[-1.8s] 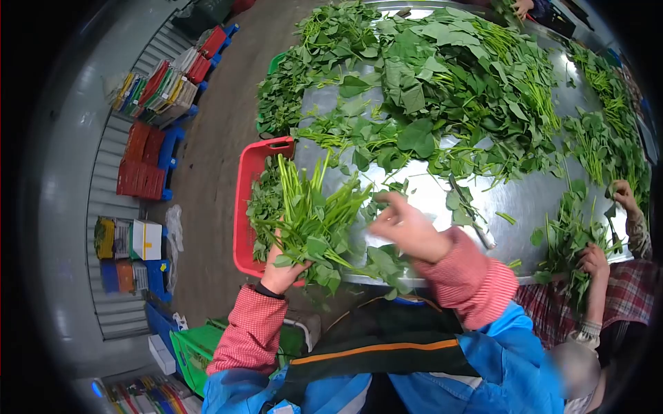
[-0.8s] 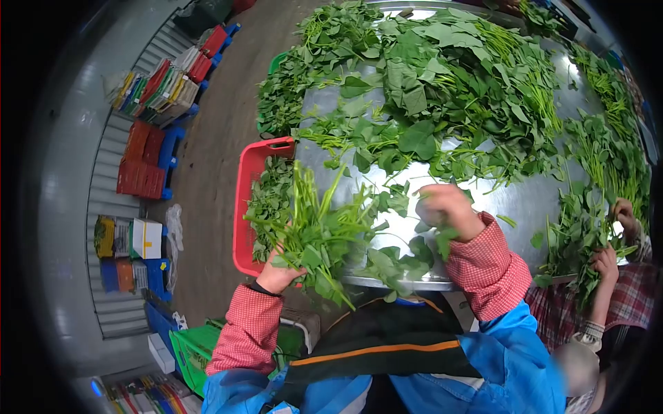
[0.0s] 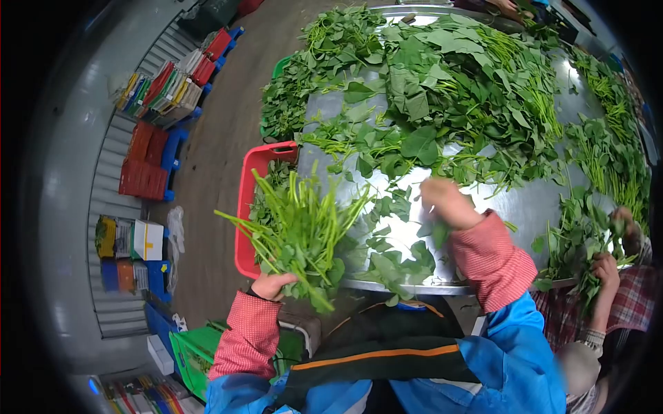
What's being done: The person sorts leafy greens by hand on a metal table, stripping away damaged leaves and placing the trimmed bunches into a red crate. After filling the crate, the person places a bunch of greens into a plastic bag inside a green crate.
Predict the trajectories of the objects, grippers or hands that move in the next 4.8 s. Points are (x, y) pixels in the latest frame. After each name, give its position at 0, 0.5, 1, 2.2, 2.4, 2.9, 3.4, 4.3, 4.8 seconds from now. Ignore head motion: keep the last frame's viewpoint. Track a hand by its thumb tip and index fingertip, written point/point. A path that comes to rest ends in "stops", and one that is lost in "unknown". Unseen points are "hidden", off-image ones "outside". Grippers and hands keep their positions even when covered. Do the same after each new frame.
bunch of leafy greens with long stems: (302, 240) (297, 243) (303, 247) (344, 242) (344, 243) (334, 239) (319, 234) (327, 229) (325, 241)
left hand: (297, 278)/(297, 249) (287, 270)/(299, 242) (293, 275)/(299, 250) (316, 265)/(329, 228) (309, 263)/(334, 228) (318, 268)/(316, 234) (313, 267)/(309, 241) (325, 257)/(328, 245) (319, 266)/(324, 255)
right hand: (423, 198)/(424, 198) (403, 189)/(395, 194) (379, 226)/(382, 199) (367, 199)/(378, 184) (380, 186)/(388, 178) (454, 146)/(454, 162) (382, 205)/(388, 192) (341, 245)/(340, 234) (369, 217)/(369, 209)

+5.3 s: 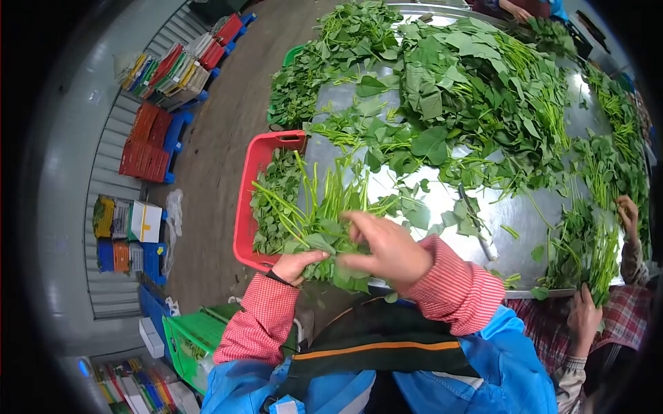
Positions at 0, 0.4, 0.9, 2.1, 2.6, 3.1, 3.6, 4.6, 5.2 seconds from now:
bunch of leafy greens with long stems: (326, 223) (322, 228) (307, 226) (382, 233) (376, 242) (382, 242) (358, 185) (365, 235) (363, 237)
left hand: (323, 255)/(328, 238) (322, 260)/(325, 237) (301, 261)/(310, 243) (370, 282)/(368, 237) (364, 279)/(362, 234) (345, 275)/(350, 238) (332, 225)/(373, 232) (361, 262)/(379, 259) (368, 275)/(380, 265)
right hand: (347, 258)/(352, 224) (363, 215)/(372, 197) (417, 230)/(431, 215) (410, 171)/(385, 161) (370, 203)/(365, 179) (369, 227)/(364, 198) (358, 228)/(347, 213) (383, 281)/(400, 257) (400, 270)/(407, 261)

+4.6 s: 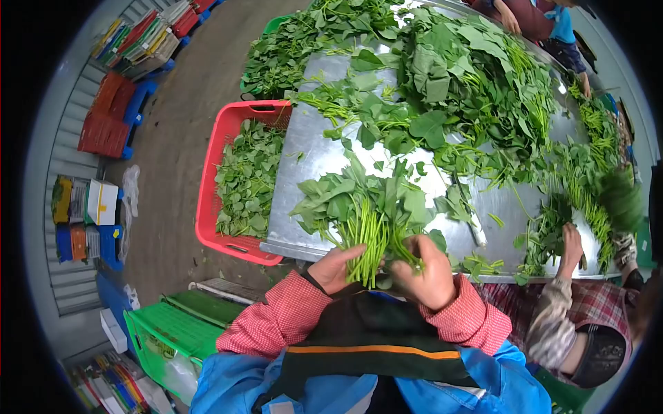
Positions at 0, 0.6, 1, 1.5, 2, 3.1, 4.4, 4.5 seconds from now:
bunch of leafy greens with long stems: (368, 215) (364, 217) (367, 219) (362, 217) (298, 214) (358, 213) (356, 221) (354, 220)
left hand: (363, 246)/(378, 242) (372, 260)/(380, 248) (351, 252)/(363, 243) (355, 264)/(357, 252) (322, 243)/(320, 238) (362, 247)/(374, 238) (365, 256)/(376, 246) (365, 258)/(374, 247)
right hand: (393, 267)/(409, 241) (405, 254)/(411, 245) (399, 242)/(384, 249) (387, 247)/(388, 240) (438, 211)/(433, 203) (392, 240)/(387, 246) (372, 259)/(376, 255) (370, 267)/(371, 263)

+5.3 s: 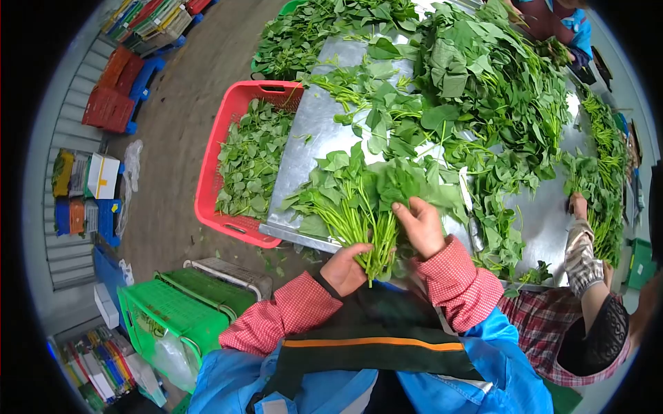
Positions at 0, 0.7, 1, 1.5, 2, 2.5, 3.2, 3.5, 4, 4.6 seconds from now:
bunch of leafy greens with long stems: (359, 209) (361, 208) (361, 206) (365, 198) (316, 148) (349, 181) (347, 179) (350, 187) stops
left hand: (372, 244)/(386, 237) (380, 248)/(385, 235) (379, 245)/(385, 235) (374, 241)/(383, 233) (321, 198)/(331, 195) (365, 222)/(369, 212) (355, 216)/(364, 218) (360, 230)/(366, 228) (357, 226)/(363, 226) (352, 222)/(364, 221)
right hand: (395, 207)/(399, 213) (385, 244)/(390, 237) (481, 167)/(462, 184) (403, 228)/(402, 231) (446, 208)/(448, 211) (371, 232)/(385, 228) (401, 212)/(402, 218) (377, 201)/(383, 197) (436, 180)/(439, 177) (374, 213)/(372, 222)

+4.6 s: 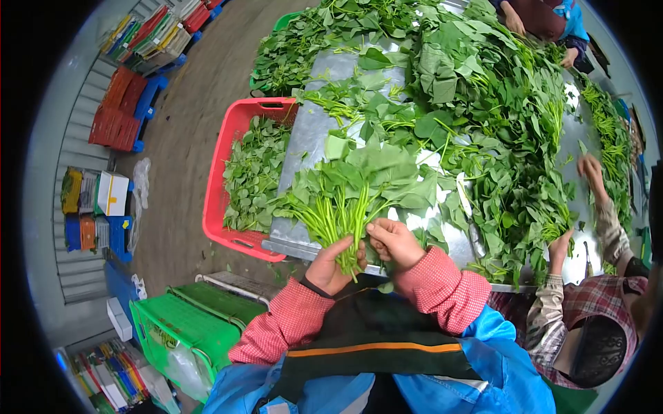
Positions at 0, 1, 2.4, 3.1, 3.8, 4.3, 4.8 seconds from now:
bunch of leafy greens with long stems: (344, 202) (340, 198) (349, 194) (365, 192) (396, 208) (393, 208) (376, 204)
left hand: (347, 236)/(359, 234) (358, 230)/(366, 226) (361, 229)/(366, 227) (359, 249)/(352, 224) (393, 246)/(397, 236) (403, 251)/(411, 248) (397, 238)/(402, 230)
right hand: (368, 227)/(367, 235) (373, 246)/(381, 245) (371, 298)/(368, 294) (347, 254)/(354, 239) (409, 235)/(401, 240) (409, 240)/(413, 251) (408, 248)/(417, 249)

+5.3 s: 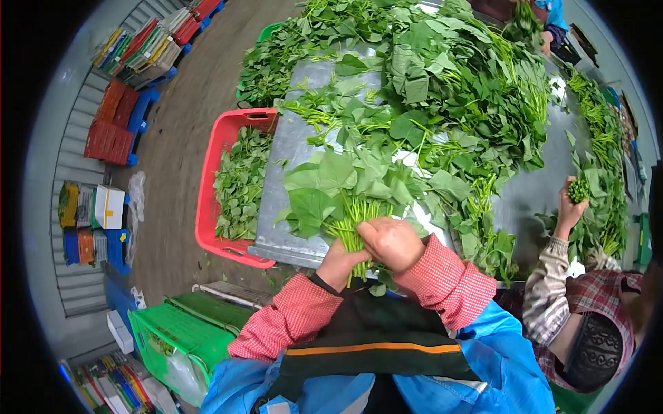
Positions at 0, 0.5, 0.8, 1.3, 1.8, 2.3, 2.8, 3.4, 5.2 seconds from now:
bunch of leafy greens with long stems: (347, 207) (340, 207) (344, 207) (346, 207) (348, 206) (351, 204) (346, 204) (353, 204) (202, 286)
left hand: (372, 250)/(372, 234) (367, 252)/(366, 233) (363, 249)/(366, 234) (373, 255)/(371, 232) (360, 230)/(371, 227) (367, 237)/(371, 226) (360, 231)/(370, 226) (366, 232)/(375, 229) (206, 304)/(204, 287)
right hand: (372, 237)/(365, 231) (364, 212)/(377, 195) (396, 202)/(403, 196) (367, 205)/(375, 205) (372, 243)/(373, 231) (382, 223)/(393, 224) (371, 220)/(380, 219) (377, 223)/(384, 233) (232, 298)/(220, 295)

